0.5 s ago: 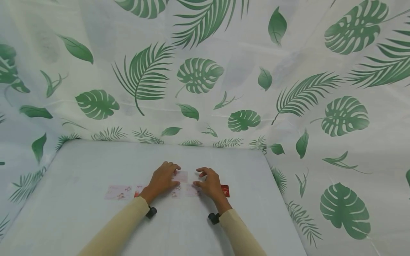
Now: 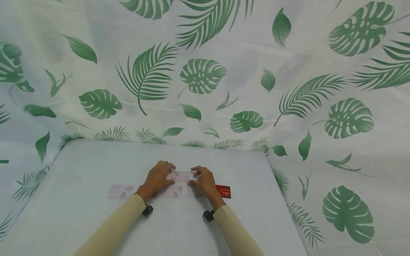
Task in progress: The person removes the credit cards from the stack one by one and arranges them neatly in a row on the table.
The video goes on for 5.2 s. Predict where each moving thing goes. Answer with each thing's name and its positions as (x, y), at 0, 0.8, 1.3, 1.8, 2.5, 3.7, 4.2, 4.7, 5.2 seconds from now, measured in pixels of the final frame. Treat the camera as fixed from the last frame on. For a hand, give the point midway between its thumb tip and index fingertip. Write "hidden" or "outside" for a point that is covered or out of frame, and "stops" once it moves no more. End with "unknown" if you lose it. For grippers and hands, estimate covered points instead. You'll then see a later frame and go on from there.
pale pink floral card: (181, 176) (180, 175) (182, 174) (189, 174) (199, 176) (217, 182) (222, 183) (227, 185) (234, 188)
left hand: (182, 175) (180, 175) (183, 173) (189, 174) (198, 174) (215, 179) (221, 181) (226, 183) (233, 185)
right hand: (197, 175) (194, 175) (195, 174) (203, 174) (213, 176) (231, 182) (237, 184) (242, 186) (249, 189)

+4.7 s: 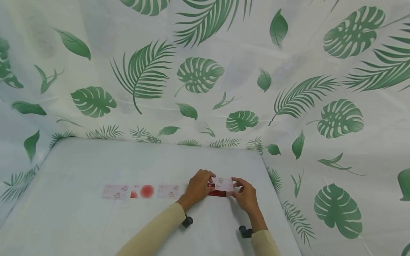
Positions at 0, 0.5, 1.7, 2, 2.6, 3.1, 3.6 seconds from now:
pale pink floral card: (223, 184) (230, 187) (237, 191) (237, 191) (237, 192) stops
left hand: (222, 182) (229, 184) (235, 189) (235, 189) (235, 189) (235, 188) (234, 180)
right hand: (238, 185) (244, 187) (251, 192) (251, 192) (251, 192) (252, 189) (245, 181)

